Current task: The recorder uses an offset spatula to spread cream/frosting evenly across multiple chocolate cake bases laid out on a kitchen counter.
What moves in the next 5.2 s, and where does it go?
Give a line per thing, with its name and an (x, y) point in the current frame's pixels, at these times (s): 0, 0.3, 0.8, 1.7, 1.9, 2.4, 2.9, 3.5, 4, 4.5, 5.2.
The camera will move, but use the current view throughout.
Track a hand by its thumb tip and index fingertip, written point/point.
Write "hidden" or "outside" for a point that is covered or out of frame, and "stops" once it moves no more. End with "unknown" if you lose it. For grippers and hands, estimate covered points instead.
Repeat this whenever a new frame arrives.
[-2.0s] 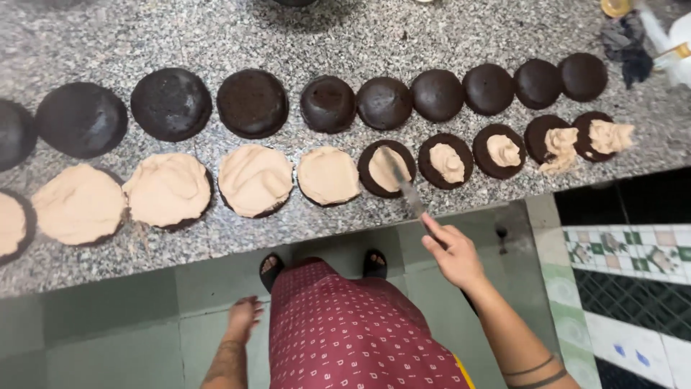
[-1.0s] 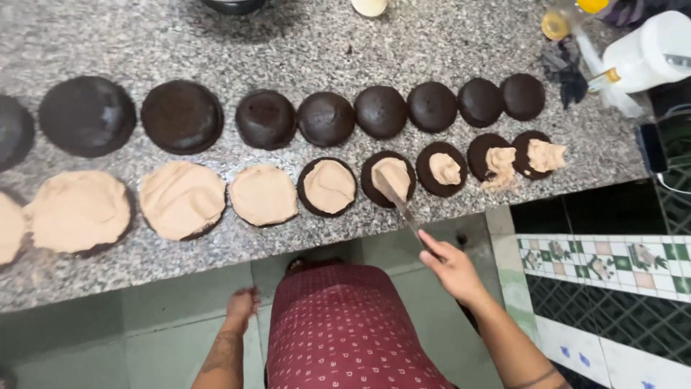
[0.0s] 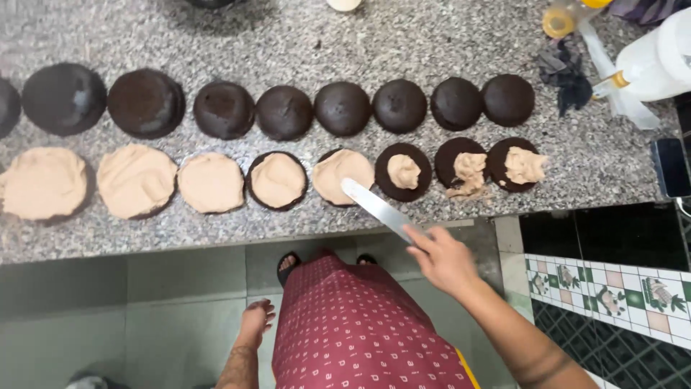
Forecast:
metal icing spatula with black handle: (407, 228) (435, 226) (442, 215) (498, 210) (498, 198) (503, 204) (505, 207) (537, 224) (473, 241) (492, 232) (505, 202)
left hand: (265, 299)/(271, 300) (273, 289)/(277, 291) (281, 303)/(285, 302) (300, 285)/(302, 286) (318, 293)/(323, 290) (336, 297)/(339, 298) (332, 269)/(336, 272) (306, 274)/(309, 275) (312, 266)/(315, 270) (308, 268)/(312, 266) (317, 275)/(320, 278)
right hand: (409, 251)/(402, 227) (447, 245)/(443, 223) (455, 233)/(442, 210) (509, 235)/(507, 212) (509, 220)/(505, 200) (512, 231)/(504, 208) (510, 227)/(504, 203) (547, 246)/(544, 224) (470, 266)/(480, 243) (497, 260)/(502, 236) (508, 229)/(501, 206)

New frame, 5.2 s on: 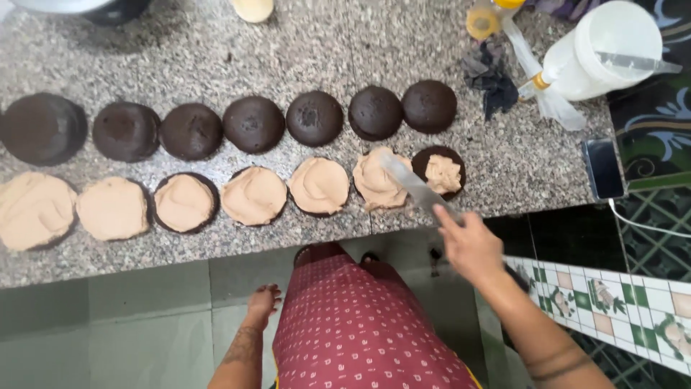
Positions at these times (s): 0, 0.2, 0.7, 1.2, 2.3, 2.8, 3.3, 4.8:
metal icing spatula with black handle: (438, 205) (425, 203) (453, 213) (435, 229) (498, 215) (520, 190) (493, 178) (495, 203)
left hand: (274, 285)/(279, 287) (276, 288)/(280, 291) (276, 287)/(280, 290) (279, 286)/(282, 290) (304, 294)/(307, 296) (323, 303)/(326, 305) (329, 302)/(333, 305) (296, 276)/(300, 280)
right hand: (442, 233)/(434, 210) (425, 228)/(416, 205) (451, 241)/(441, 216) (441, 265)/(445, 239) (505, 236)/(500, 214) (528, 212)/(517, 190) (512, 206)/(508, 182) (509, 226)/(503, 203)

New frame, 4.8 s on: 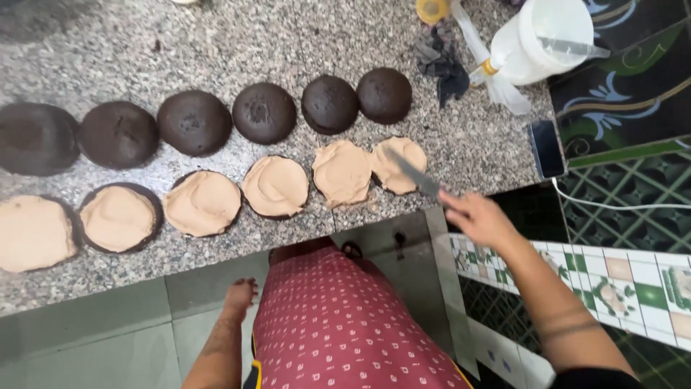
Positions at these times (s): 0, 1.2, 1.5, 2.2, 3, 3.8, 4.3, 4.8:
metal icing spatula with black handle: (435, 190) (430, 262) (459, 245) (345, 220) (280, 242) (184, 218) (191, 221) (194, 217)
left hand: (251, 278)/(256, 282) (264, 284)/(267, 287) (266, 288)/(262, 290) (224, 312)/(231, 318) (200, 326)/(204, 327) (135, 345)/(146, 343) (128, 330)/(140, 325) (141, 333)/(151, 331)
right hand: (449, 212)/(443, 190) (427, 290)/(431, 267) (469, 265)/(470, 242) (354, 251)/(352, 233) (303, 266)/(289, 245) (206, 252)/(193, 225) (218, 246)/(187, 230) (203, 244)/(186, 227)

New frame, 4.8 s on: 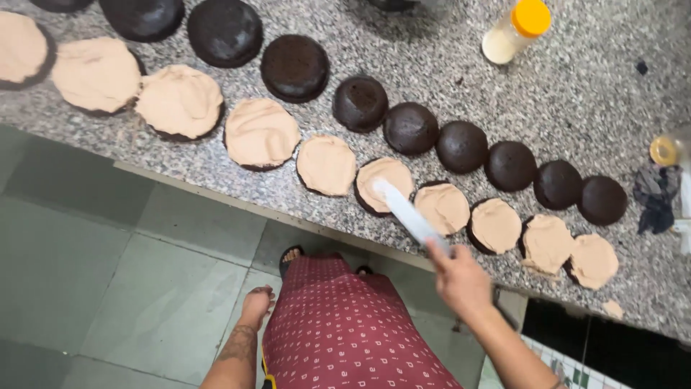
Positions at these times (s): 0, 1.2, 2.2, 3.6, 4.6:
metal icing spatula with black handle: (432, 241) (422, 250) (470, 263) (583, 373) (494, 357)
left hand: (270, 286)/(274, 289) (271, 292)/(275, 295) (296, 284)/(298, 286) (294, 281)/(297, 280) (250, 245)/(249, 248)
right hand: (427, 266)/(420, 244) (417, 284)/(421, 258) (469, 299)/(472, 272) outside/(574, 379) (493, 360)/(495, 343)

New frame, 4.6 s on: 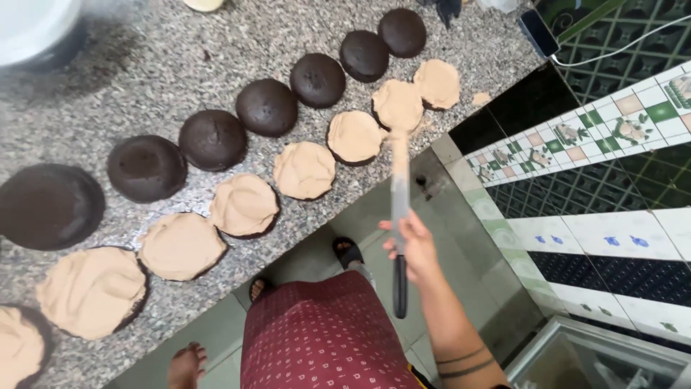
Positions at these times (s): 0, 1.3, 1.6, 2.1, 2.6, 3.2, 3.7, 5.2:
metal icing spatula with black handle: (401, 216) (393, 185) (396, 216) (351, 148) (354, 163) (236, 254) (253, 336) (105, 327)
left hand: (197, 340)/(201, 341) (270, 313)/(275, 313) (264, 309)/(269, 312) (272, 328)/(278, 327) (279, 327)/(281, 329) (228, 383)/(229, 382) outside outside
right hand: (399, 220)/(394, 206) (408, 200)/(396, 182) (415, 233)/(401, 219) (376, 169)/(360, 151) (371, 181)/(356, 165) (259, 266)/(242, 250) (276, 358)/(266, 327) (136, 341)/(115, 320)

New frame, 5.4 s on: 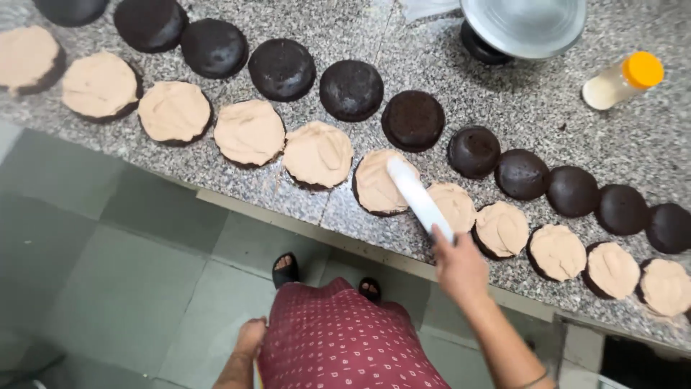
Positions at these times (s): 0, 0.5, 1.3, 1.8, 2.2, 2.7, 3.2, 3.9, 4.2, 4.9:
metal icing spatula with black handle: (437, 225) (413, 238) (353, 157) (350, 222) (378, 204) (360, 216) (372, 221) (257, 199) (280, 190) (293, 183)
left hand: (264, 316)/(268, 325) (230, 270)/(233, 279) (217, 317)/(223, 321) (217, 287)/(223, 289) (206, 260)/(210, 266) (193, 290)/(197, 301) (185, 291)/(191, 294) (160, 260)/(167, 261) (135, 256)/(141, 261) (152, 274)/(160, 279)
right hand: (436, 252)/(431, 227) (411, 265)/(412, 242) (364, 172)/(351, 155) (356, 252)/(357, 229) (374, 235)/(380, 213) (355, 246)/(353, 222) (373, 248)/(368, 221) (250, 224)/(257, 200) (271, 219)/(281, 197) (295, 209)/(298, 189)

